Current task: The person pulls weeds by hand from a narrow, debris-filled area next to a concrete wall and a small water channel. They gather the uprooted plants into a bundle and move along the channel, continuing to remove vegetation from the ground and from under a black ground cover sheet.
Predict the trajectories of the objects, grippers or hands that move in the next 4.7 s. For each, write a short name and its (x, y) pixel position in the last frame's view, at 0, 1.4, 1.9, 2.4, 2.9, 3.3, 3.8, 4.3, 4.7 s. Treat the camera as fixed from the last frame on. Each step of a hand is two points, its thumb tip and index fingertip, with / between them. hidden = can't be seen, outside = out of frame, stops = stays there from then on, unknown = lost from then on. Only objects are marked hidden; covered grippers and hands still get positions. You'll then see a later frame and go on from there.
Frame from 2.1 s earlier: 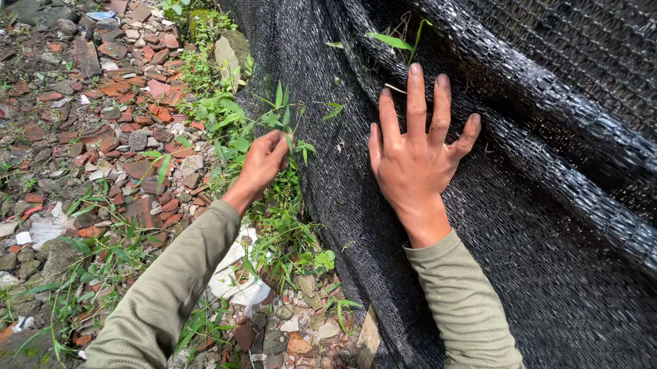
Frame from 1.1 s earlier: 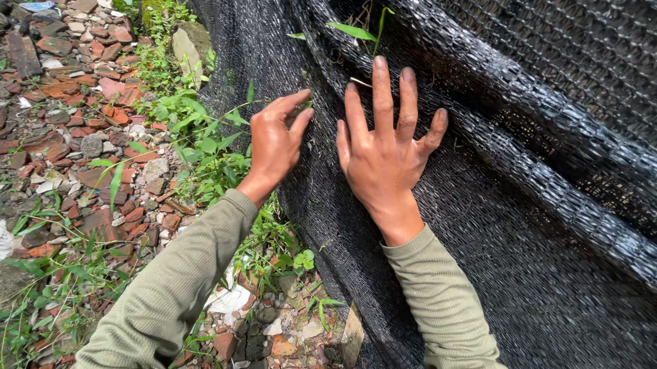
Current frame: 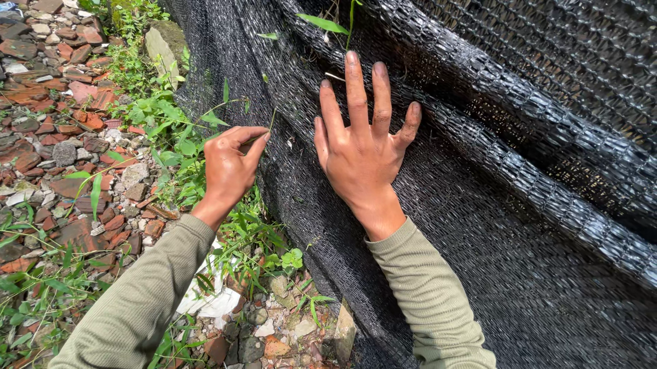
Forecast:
left hand: (266, 135)/(266, 129) (249, 251)/(243, 232) (248, 254)/(245, 232) (247, 253)/(245, 231) (237, 244)/(234, 222) (220, 237)/(215, 213) (204, 246)/(198, 225) (196, 249)/(193, 233) (199, 250)/(197, 234)
right hand: (327, 120)/(328, 92) (284, 281)/(286, 249) (283, 286)/(287, 255) (280, 289)/(285, 259) (266, 286)/(269, 255) (258, 239)/(263, 215) (257, 142)/(255, 139) (252, 196)/(246, 193) (255, 112)/(256, 115)

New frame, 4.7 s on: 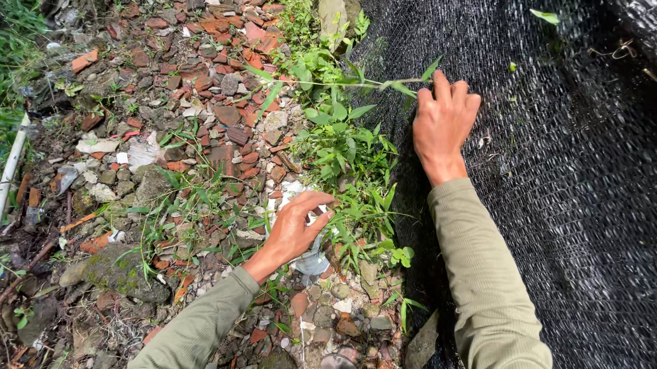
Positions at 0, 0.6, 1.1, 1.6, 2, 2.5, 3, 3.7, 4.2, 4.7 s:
long trailing leafy grass stem: (370, 84) (346, 135) hidden hidden hidden hidden hidden hidden hidden hidden
left hand: (329, 215)/(331, 199) (324, 214)/(326, 201) (319, 223)/(320, 210) (346, 218)/(347, 201) (353, 210)/(356, 194) (351, 208)/(353, 191) (360, 206)/(364, 186) (340, 187)/(337, 174) (332, 190)/(330, 179) (333, 204)/(332, 194)
right hand: (427, 97)/(425, 100) (377, 168)/(370, 168) (322, 290)/(316, 270) (615, 153)/(651, 134) outside outside outside outside outside (582, 148)/(583, 141)

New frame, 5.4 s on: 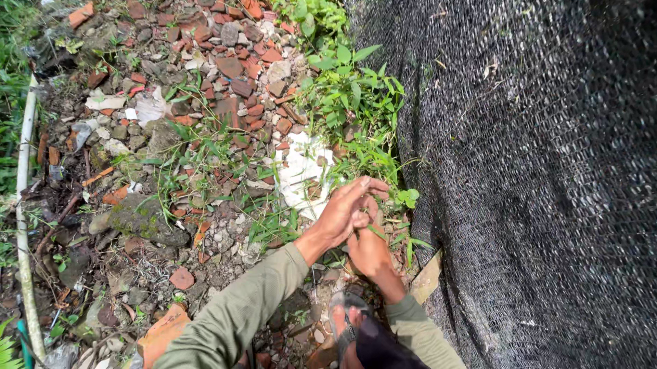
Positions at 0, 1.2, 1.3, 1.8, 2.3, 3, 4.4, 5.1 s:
thin wiry grass stalk: (378, 232) (382, 233) (394, 239) (388, 236) (400, 187) hidden hidden hidden
small round-leaved weed: (407, 198) (407, 198) (407, 198) (407, 198) (407, 198) (407, 198) (340, 171) hidden
left hand: (363, 181)/(381, 188) (358, 263)/(361, 263) (359, 286)/(361, 285) (382, 204)/(381, 202) (396, 193)/(395, 195) (339, 257)/(337, 250) (345, 244)/(341, 233) (358, 264)/(358, 252)
right hand: (351, 231)/(353, 219) (393, 210)/(392, 197) (395, 213)/(394, 201) (390, 218)/(390, 207) (417, 196)/(414, 177) (432, 200)/(437, 190) (336, 197)/(337, 191) (372, 189)/(389, 183)

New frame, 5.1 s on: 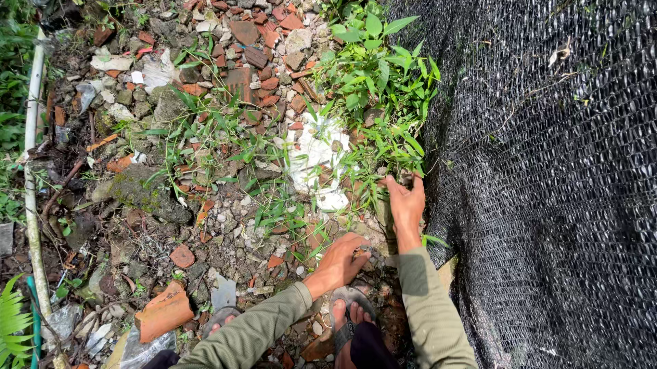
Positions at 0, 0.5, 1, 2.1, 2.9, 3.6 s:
clump of grassy weeds: (391, 151) (388, 143) (385, 154) (403, 138) (395, 117) (328, 167)
left hand: (366, 257)/(366, 245) (351, 246)/(350, 237) (343, 222)/(346, 219) (395, 133)/(399, 98) (387, 145)/(391, 133) (293, 202)/(289, 199)
right hand: (389, 179)/(408, 174) (401, 146)/(399, 156) (392, 182)/(394, 177) (406, 182)/(405, 168) (410, 177)/(414, 171) (380, 195)/(381, 180)

